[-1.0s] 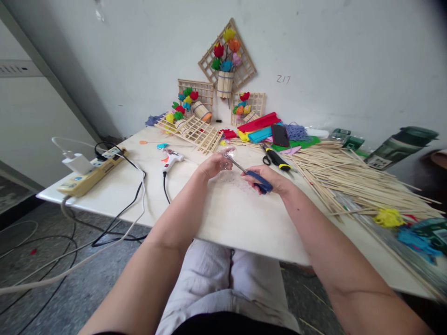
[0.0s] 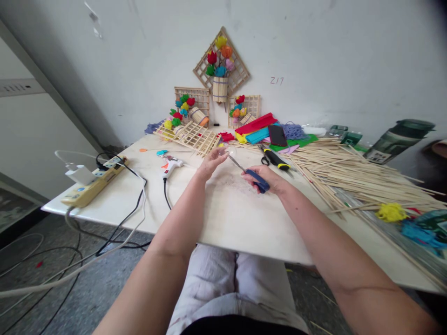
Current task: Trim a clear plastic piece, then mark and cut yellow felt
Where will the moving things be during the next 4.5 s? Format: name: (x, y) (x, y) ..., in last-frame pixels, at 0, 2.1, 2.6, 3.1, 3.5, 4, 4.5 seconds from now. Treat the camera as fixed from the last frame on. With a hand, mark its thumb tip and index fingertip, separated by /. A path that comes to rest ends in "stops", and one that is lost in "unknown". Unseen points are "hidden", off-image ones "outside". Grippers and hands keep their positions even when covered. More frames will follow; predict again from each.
left hand: (228, 156)/(228, 150) (224, 147)/(229, 151) (226, 147)/(231, 152) (224, 146)/(232, 153) (224, 146)/(230, 153) (227, 144)/(231, 152) (231, 146)/(234, 154)
right hand: (242, 177)/(243, 178) (238, 176)/(241, 174) (240, 175)/(244, 175) (241, 174)/(244, 172) (239, 173)/(243, 172) (245, 165)/(240, 172) (246, 164)/(240, 171)

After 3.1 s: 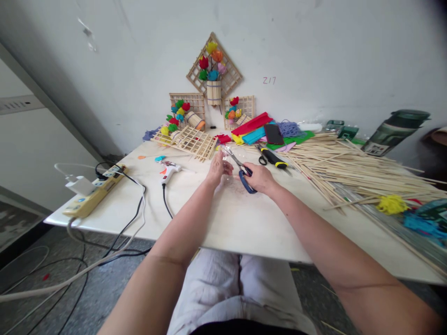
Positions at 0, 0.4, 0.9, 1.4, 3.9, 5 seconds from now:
left hand: (220, 149)/(229, 154) (220, 148)/(227, 155) (222, 147)/(227, 154) (227, 148)/(230, 155) (223, 148)/(225, 156) (229, 150)/(231, 159)
right hand: (238, 176)/(242, 173) (236, 174)/(241, 173) (241, 166)/(237, 173) (242, 165)/(237, 172) unknown

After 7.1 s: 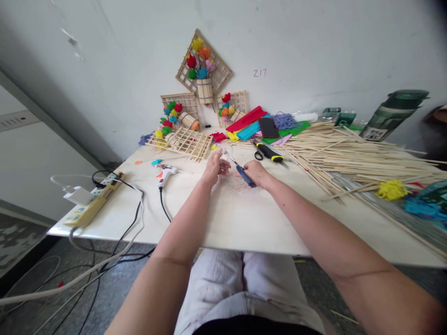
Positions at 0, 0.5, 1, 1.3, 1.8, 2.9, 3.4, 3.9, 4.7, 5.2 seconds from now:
left hand: (222, 150)/(226, 154) (213, 147)/(228, 153) (216, 149)/(223, 155) (216, 150)/(223, 155) (216, 150)/(221, 158) (213, 149)/(219, 155) (210, 148)/(219, 155) (213, 149)/(222, 155) (217, 151)/(224, 156) (216, 151)/(224, 152)

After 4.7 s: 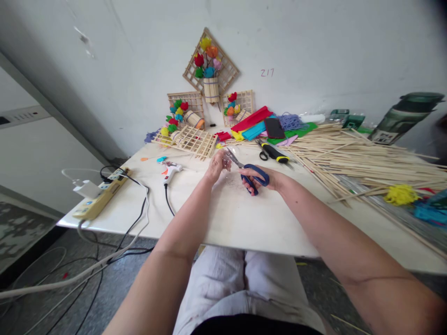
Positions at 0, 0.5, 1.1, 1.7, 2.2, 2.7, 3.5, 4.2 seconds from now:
left hand: (222, 149)/(229, 155) (222, 150)/(230, 151) (220, 149)/(226, 148) (216, 148)/(223, 144) (215, 147)/(225, 146) (219, 147)/(231, 148) (218, 147)/(227, 149) (221, 149)/(231, 151)
right hand: (237, 170)/(244, 181) (235, 177)/(244, 182) (234, 179)/(245, 183) (236, 179)/(248, 181) (236, 176)/(246, 173) (234, 178)/(244, 179) (235, 177)/(247, 179) (241, 177)/(250, 175)

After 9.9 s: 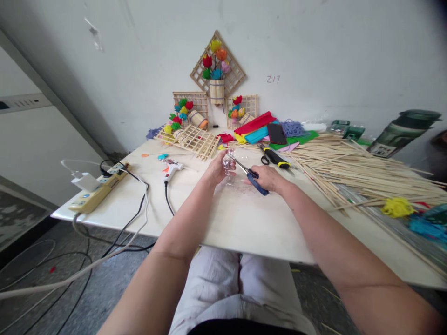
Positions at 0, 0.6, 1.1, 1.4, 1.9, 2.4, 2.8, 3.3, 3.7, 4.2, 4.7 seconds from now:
clear plastic piece: (229, 163) (227, 159) (229, 160) (229, 160) (228, 160) (226, 159) (225, 159) (224, 157) stops
left hand: (228, 151)/(234, 150) (224, 148)/(229, 147) (226, 148)/(232, 148) (225, 148)/(232, 148) (223, 147)/(231, 148) (221, 146)/(229, 147) (220, 147)/(228, 148) (214, 144)/(224, 152) (219, 147)/(224, 151) stops
right hand: (242, 180)/(252, 179) (240, 175)/(248, 183) (240, 173)/(247, 183) (241, 173)/(247, 184) (237, 176)/(245, 185) (231, 181)/(244, 184) (231, 181)/(243, 184) (230, 182)/(242, 184) (231, 181)/(243, 184) (231, 178)/(243, 182) (234, 173)/(241, 181)

